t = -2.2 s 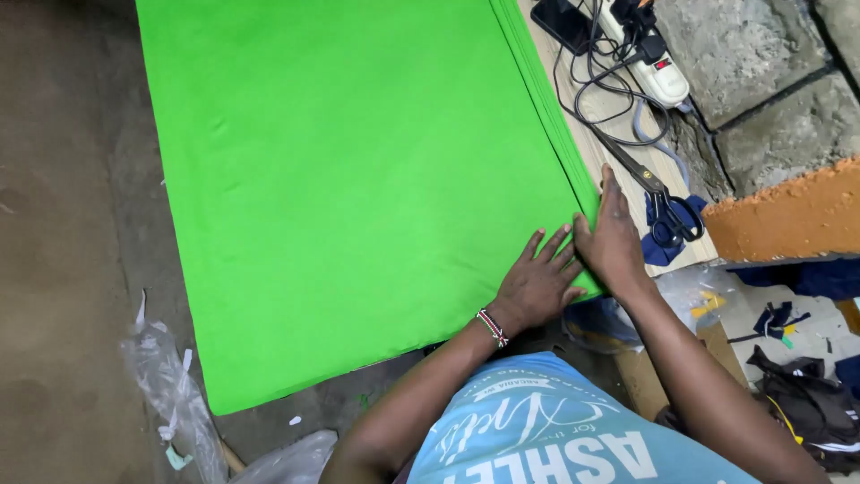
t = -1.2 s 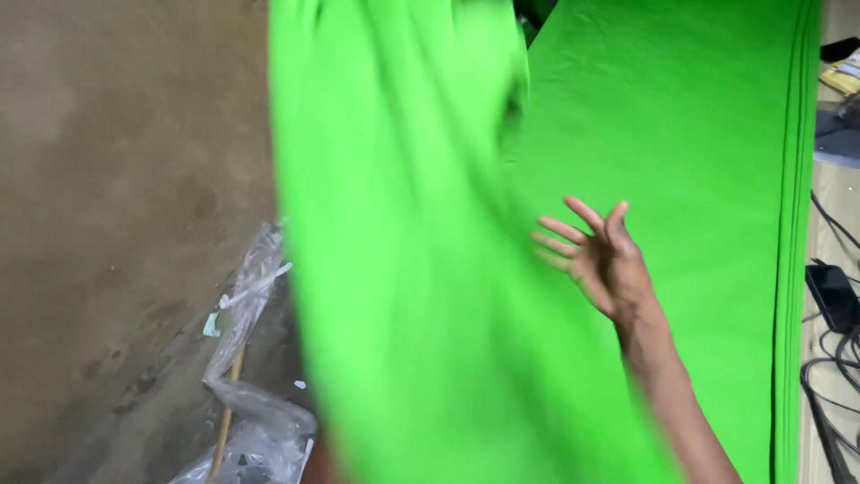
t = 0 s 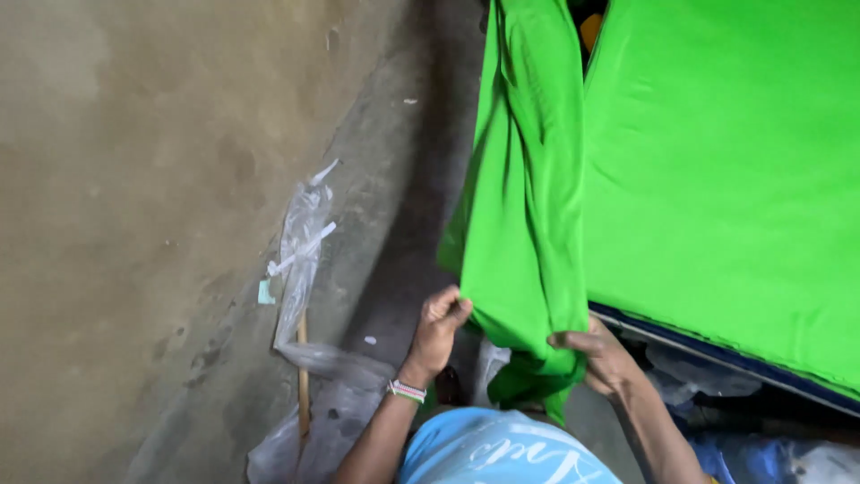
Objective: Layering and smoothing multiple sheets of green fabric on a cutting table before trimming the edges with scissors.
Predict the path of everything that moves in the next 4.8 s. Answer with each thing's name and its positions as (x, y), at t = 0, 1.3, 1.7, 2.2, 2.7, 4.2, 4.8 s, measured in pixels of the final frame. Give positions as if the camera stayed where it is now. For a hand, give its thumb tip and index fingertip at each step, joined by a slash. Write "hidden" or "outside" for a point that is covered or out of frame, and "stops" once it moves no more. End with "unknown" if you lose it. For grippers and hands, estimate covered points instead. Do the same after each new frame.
green fabric sheet: (524, 202) (409, 222) (467, 227) (469, 172) (481, 209) (469, 189) (470, 190)
left hand: (465, 303)/(465, 312) (222, 230)/(232, 225) (366, 273)/(369, 269) (471, 297)/(466, 289) (404, 248)/(416, 244) (436, 320)/(429, 318) (448, 334)/(454, 325)
right hand: (546, 340)/(543, 316) (535, 407)/(525, 386) (483, 414)/(474, 402) (434, 348)/(449, 352) (518, 292)/(515, 307) (486, 358)/(490, 358) (448, 367)/(448, 355)

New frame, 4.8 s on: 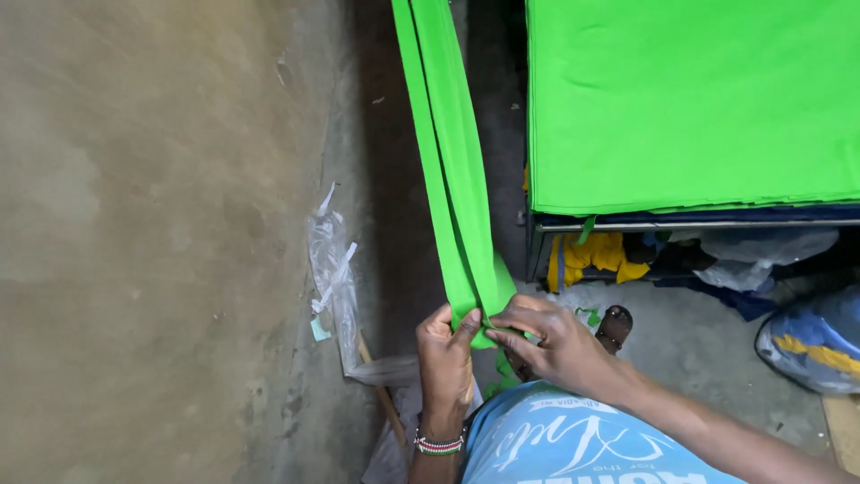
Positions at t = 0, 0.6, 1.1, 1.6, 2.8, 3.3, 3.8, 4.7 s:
green fabric sheet: (450, 168) (463, 190) (466, 234) (468, 242) (268, 285) (209, 215) (344, 163) (717, 27)
left hand: (483, 308)/(485, 298) (485, 321)/(482, 323) (482, 336)/(484, 327) (478, 336)/(482, 325) unknown
right hand: (493, 340)/(490, 328) (499, 345)/(516, 341) (492, 351)/(496, 351) (491, 355)/(505, 363) (478, 289)/(460, 303) (504, 346)/(483, 345) (677, 242)/(674, 230) outside

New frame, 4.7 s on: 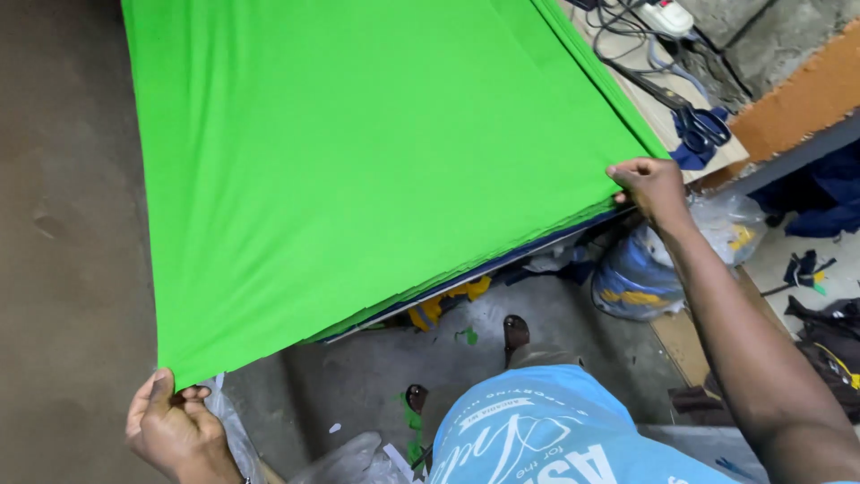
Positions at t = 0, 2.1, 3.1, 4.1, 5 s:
green fabric sheet: (363, 148) (460, 187) (444, 163) (420, 119) (448, 145)
left hand: (168, 373)/(161, 378) (283, 331)/(281, 339) (287, 333)/(288, 337) (585, 195)/(565, 155) (603, 179)/(586, 157)
right hand: (608, 169)/(615, 173) (661, 163)/(663, 164) (663, 168)/(670, 170) (663, 168)/(664, 163) (685, 112)/(684, 92)

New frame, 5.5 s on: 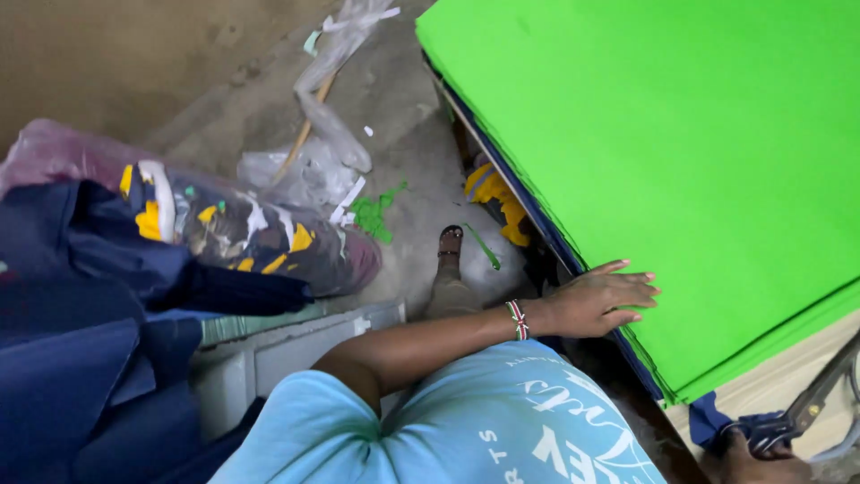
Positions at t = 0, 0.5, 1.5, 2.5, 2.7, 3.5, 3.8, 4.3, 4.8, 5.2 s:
large black-handled scissors: (806, 410) (741, 357) (600, 240) (565, 206) (561, 191) (535, 154) (528, 143) (524, 146) (512, 125) (511, 127)
small green fabric strip: hidden hidden (435, 109) (435, 109) (435, 109) (435, 109) (435, 109) (451, 84) stops
left hand: (639, 319)/(655, 307) (642, 305)/(658, 302) (481, 146)/(483, 144) (497, 150)/(500, 148) (498, 153)/(502, 151) (502, 157)/(506, 155) (503, 157)/(507, 156) (456, 83)/(453, 84) (452, 84)/(452, 83) (455, 90)/(455, 87)

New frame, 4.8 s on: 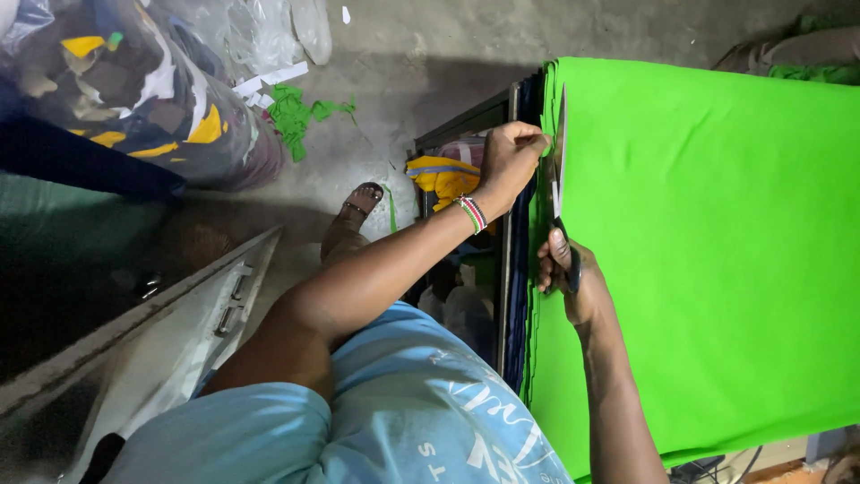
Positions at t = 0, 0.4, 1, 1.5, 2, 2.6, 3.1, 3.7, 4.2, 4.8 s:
large black-handled scissors: (556, 208) (543, 200) (551, 165) (571, 262) (564, 382) (555, 408) (560, 380) (568, 346) (612, 369) outside
small green fabric strip: (547, 138) (543, 127) (539, 130) (438, 126) (387, 170) (387, 170) (387, 170) (387, 170) (387, 170) hidden
left hand: (549, 140)/(548, 137) (543, 144)/(545, 140) (538, 149)/(539, 142) (444, 136)/(444, 134) (532, 230)/(532, 228) (534, 268)/(533, 270) (530, 266)/(531, 266) (527, 284)/(529, 283) (508, 265)/(503, 260) outside
right hand: (550, 229)/(536, 255) (534, 235)/(541, 257) (537, 212)/(548, 232) (537, 298)/(552, 319) (530, 405)/(536, 422) (532, 432)/(528, 443) (534, 391)/(540, 413) (540, 345)/(547, 373) (564, 389)/(572, 401) outside

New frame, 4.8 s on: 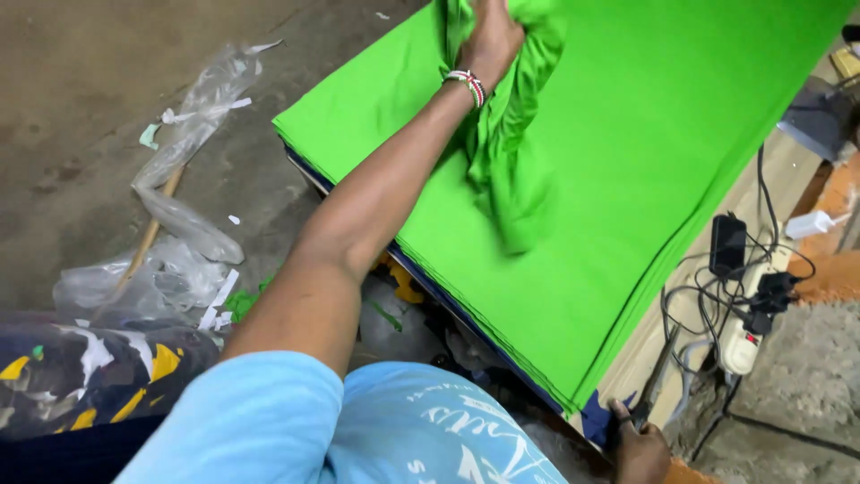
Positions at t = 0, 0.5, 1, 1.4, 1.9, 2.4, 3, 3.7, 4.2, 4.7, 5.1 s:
green fabric sheet: (511, 108) (512, 124) (426, 120) (311, 101) (289, 52) (222, 19) (243, 33) outside outside outside outside
large black-handled scissors: (645, 403) (650, 392) (518, 311) hidden hidden hidden hidden hidden hidden hidden hidden
left hand: (505, 30)/(503, 12) (418, 232)/(447, 191) (356, 284)/(392, 259) (265, 139)/(294, 120) (98, 62)/(106, 53) outside (171, 71)/(182, 84) (169, 77)/(172, 77) outside outside (83, 38)/(118, 46)
right hand: (613, 398)/(624, 438) (617, 412)/(639, 422) (444, 199)/(439, 189) (294, 179)/(296, 172) (416, 155)/(416, 149) (375, 235)/(368, 222) (215, 150)/(221, 148) (149, 96)/(156, 105) (280, 149)/(281, 182) (281, 137)/(295, 152) (138, 67)/(143, 81)

